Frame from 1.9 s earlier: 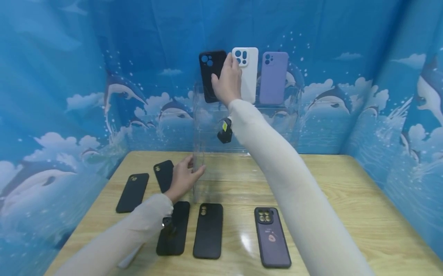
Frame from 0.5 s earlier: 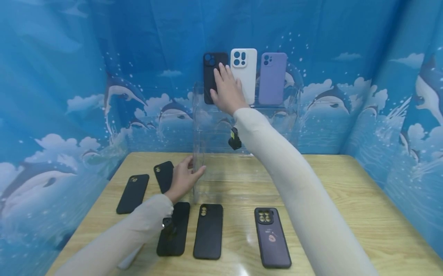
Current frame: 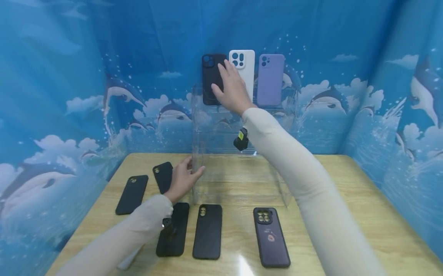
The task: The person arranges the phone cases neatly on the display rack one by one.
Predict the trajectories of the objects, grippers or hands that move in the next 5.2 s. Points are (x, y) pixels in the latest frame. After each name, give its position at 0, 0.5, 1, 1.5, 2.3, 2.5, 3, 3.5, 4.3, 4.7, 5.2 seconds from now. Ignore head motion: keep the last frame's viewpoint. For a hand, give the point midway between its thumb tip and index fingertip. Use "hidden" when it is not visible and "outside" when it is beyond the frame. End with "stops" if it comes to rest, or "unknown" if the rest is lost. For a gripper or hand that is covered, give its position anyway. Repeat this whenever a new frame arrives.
dark purple phone case with cartoon print: (271, 237) (271, 237) (271, 237) (271, 237) (269, 235) (269, 236) (268, 234) (270, 226) (273, 170) (272, 138) (276, 102)
right hand: (215, 73) (237, 92) (254, 138) (266, 196) (259, 219) (258, 219) (259, 221) (261, 211) (271, 151) (272, 119) (278, 82)

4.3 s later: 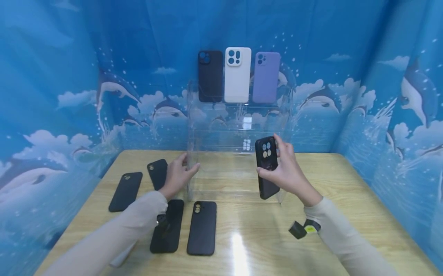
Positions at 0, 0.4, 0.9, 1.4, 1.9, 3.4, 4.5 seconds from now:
dark purple phone case with cartoon print: (268, 167) (268, 136) (272, 100) (271, 91) (267, 97) (266, 102) (266, 102)
right hand: (266, 149) (268, 117) (274, 81) (275, 73) (270, 80) (269, 85) (287, 138)

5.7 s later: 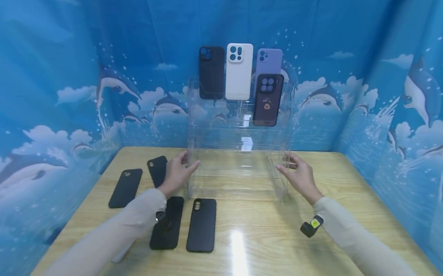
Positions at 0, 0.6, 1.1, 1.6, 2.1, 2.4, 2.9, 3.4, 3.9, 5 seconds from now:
black phone case with vertical camera holes: (201, 225) (201, 225) (201, 225) (203, 227) (205, 228) (204, 228) (206, 228) (212, 207) (218, 163) (236, 89)
left hand: (195, 155) (186, 182) (199, 208) (210, 211) (216, 214) (216, 214) (213, 215) (217, 194) (220, 148) (232, 78)

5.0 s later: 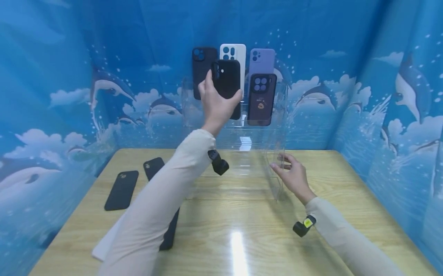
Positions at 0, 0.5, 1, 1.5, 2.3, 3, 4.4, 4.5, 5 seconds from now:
black phone case with vertical camera holes: (228, 89) (227, 92) (229, 95) (232, 100) stops
black phone case with vertical camera holes: (170, 229) (170, 229) (170, 229) (170, 229) (170, 229) (170, 229) (170, 229) (170, 229) (160, 223)
left hand: (225, 78) (224, 84) (227, 86) (230, 91) (229, 97) (231, 99) (185, 173) (180, 179) (174, 199)

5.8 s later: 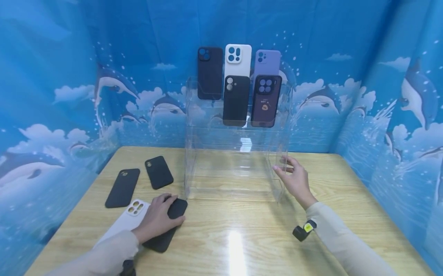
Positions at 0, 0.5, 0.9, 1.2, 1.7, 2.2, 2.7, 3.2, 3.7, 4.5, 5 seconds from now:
black phone case with vertical camera holes: (167, 225) (166, 223) (167, 213) (169, 198) (174, 159) (187, 127) (202, 92) (204, 77) (203, 85) (210, 99) (210, 99)
left hand: (180, 206) (177, 205) (177, 192) (178, 177) (176, 139) (189, 106) (199, 68) (200, 56) (199, 65) (207, 81) (210, 80)

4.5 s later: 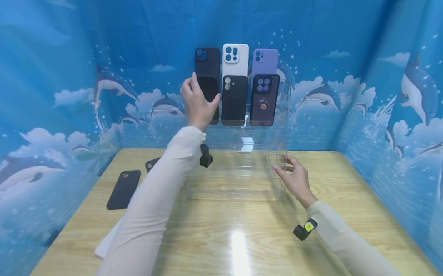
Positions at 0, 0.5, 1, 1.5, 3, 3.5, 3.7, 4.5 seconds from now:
left hand: (205, 81) (208, 80) (207, 81) (207, 80) (206, 84) (190, 101) (182, 116) (152, 191)

